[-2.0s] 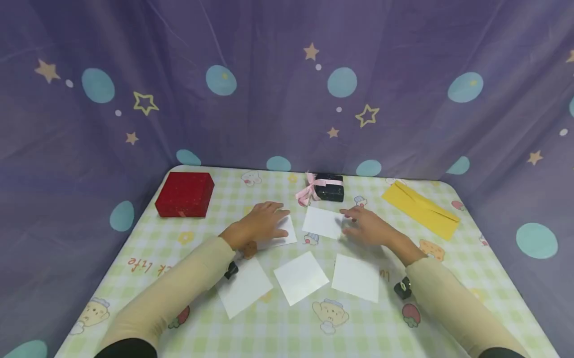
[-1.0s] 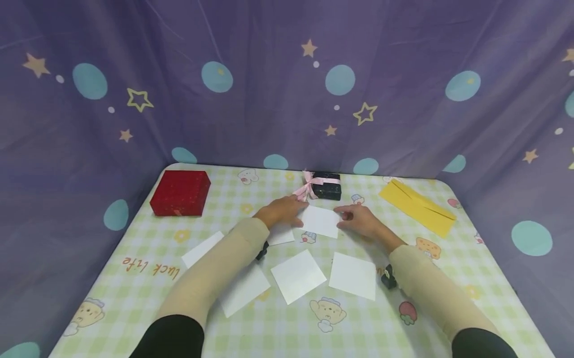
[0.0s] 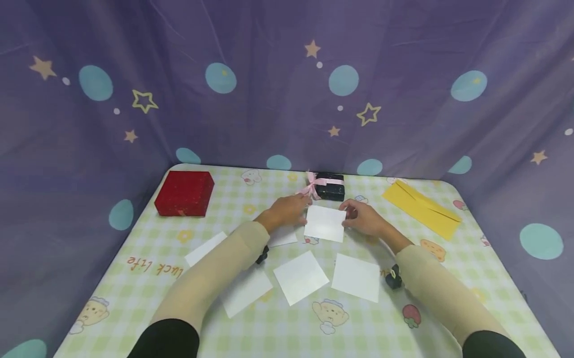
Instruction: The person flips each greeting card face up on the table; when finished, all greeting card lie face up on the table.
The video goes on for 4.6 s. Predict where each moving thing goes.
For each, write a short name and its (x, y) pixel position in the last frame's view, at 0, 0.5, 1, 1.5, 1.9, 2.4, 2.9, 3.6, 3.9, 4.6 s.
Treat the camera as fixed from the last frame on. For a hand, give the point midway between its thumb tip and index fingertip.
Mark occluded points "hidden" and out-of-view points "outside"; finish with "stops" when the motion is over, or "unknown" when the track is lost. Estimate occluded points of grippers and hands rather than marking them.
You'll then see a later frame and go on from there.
greeting card with pink carnations: (325, 224) (327, 207) (330, 208) (335, 213) (343, 218) (352, 223) stops
left hand: (302, 213) (304, 205) (306, 217) (313, 221) (320, 229) (328, 234) (330, 235) (329, 235) (328, 235) (333, 267)
right hand: (334, 217) (338, 211) (339, 211) (345, 211) (353, 214) (362, 220) (362, 222) (362, 223) (363, 225) (364, 262)

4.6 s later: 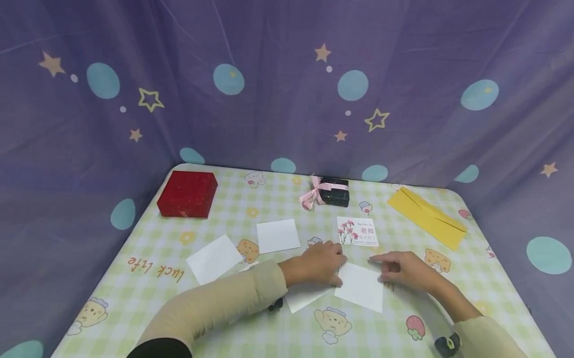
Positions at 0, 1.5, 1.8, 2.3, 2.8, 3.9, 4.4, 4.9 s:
greeting card with four large red characters: (361, 286) (360, 286) (360, 283) (365, 257) (370, 255) (368, 266) stops
left hand: (337, 274) (339, 273) (343, 270) (345, 249) (345, 259) (345, 280) stops
right hand: (368, 269) (368, 277) (369, 272) (377, 261) (378, 256) (374, 261) stops

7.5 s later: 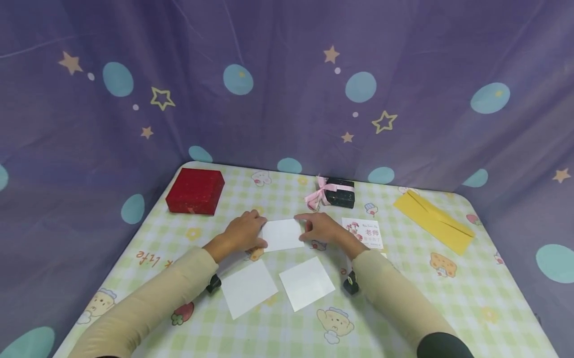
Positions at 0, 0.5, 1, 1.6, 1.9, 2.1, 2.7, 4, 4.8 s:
greeting card with long red calligraphy line: (283, 235) (283, 235) (287, 232) (291, 221) (297, 216) (302, 218) (313, 223) (316, 229) (316, 229)
left hand: (260, 232) (260, 232) (264, 228) (269, 212) (274, 216) (277, 218) (289, 232) stops
right hand: (290, 228) (291, 227) (295, 224) (301, 220) (309, 211) (310, 216) (320, 218) (321, 225) (324, 217)

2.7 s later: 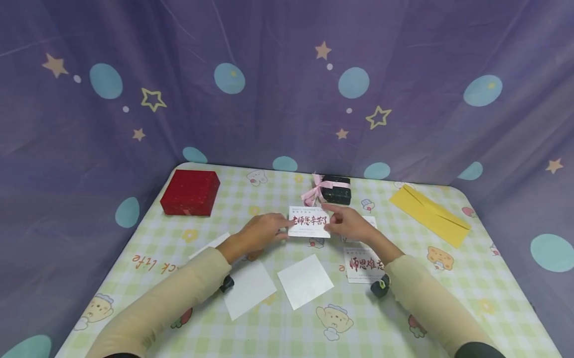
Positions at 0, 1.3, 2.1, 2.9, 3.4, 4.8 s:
left hand: (285, 231) (291, 235) (289, 231) (278, 268) (278, 282) (280, 284)
right hand: (317, 216) (318, 223) (320, 215) (306, 259) (307, 266) (307, 266)

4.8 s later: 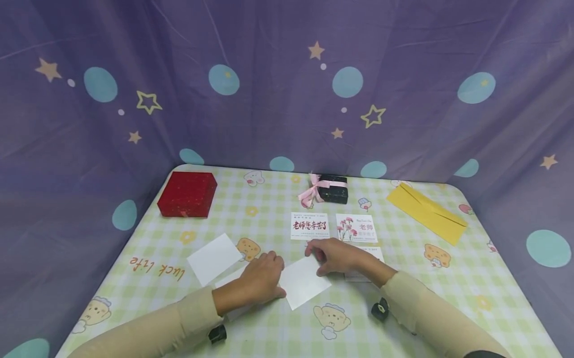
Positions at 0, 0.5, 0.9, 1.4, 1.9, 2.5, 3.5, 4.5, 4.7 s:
greeting card with red blossom branch: (304, 281) (304, 281) (304, 280) (303, 271) (303, 252) (314, 240) (313, 259) stops
left hand: (277, 284) (277, 284) (278, 283) (279, 267) (282, 251) (289, 254) (290, 269) (288, 274) (287, 276)
right hand: (304, 265) (305, 265) (305, 264) (308, 257) (314, 249) (322, 243) (320, 254) (318, 258) (317, 257)

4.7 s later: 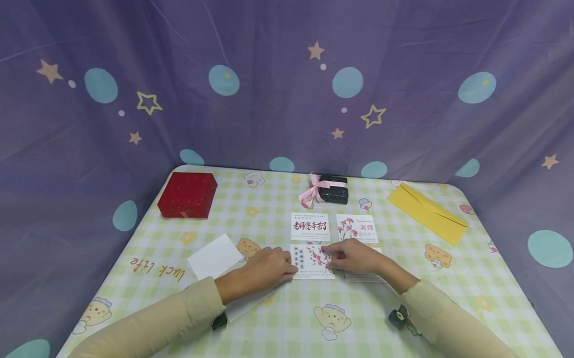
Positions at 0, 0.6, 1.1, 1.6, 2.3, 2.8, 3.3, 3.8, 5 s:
greeting card with sunflowers: (214, 259) (214, 259) (214, 259) (214, 259) (214, 259) (217, 261) (216, 261) (217, 260) (221, 242)
left hand: (288, 276) (288, 273) (267, 252) (226, 241) (189, 262) (190, 265) (190, 265) (190, 263) (196, 237)
right hand: (317, 258) (318, 257) (311, 241) (282, 240) (231, 241) (219, 248) (217, 249) (217, 247) (233, 232)

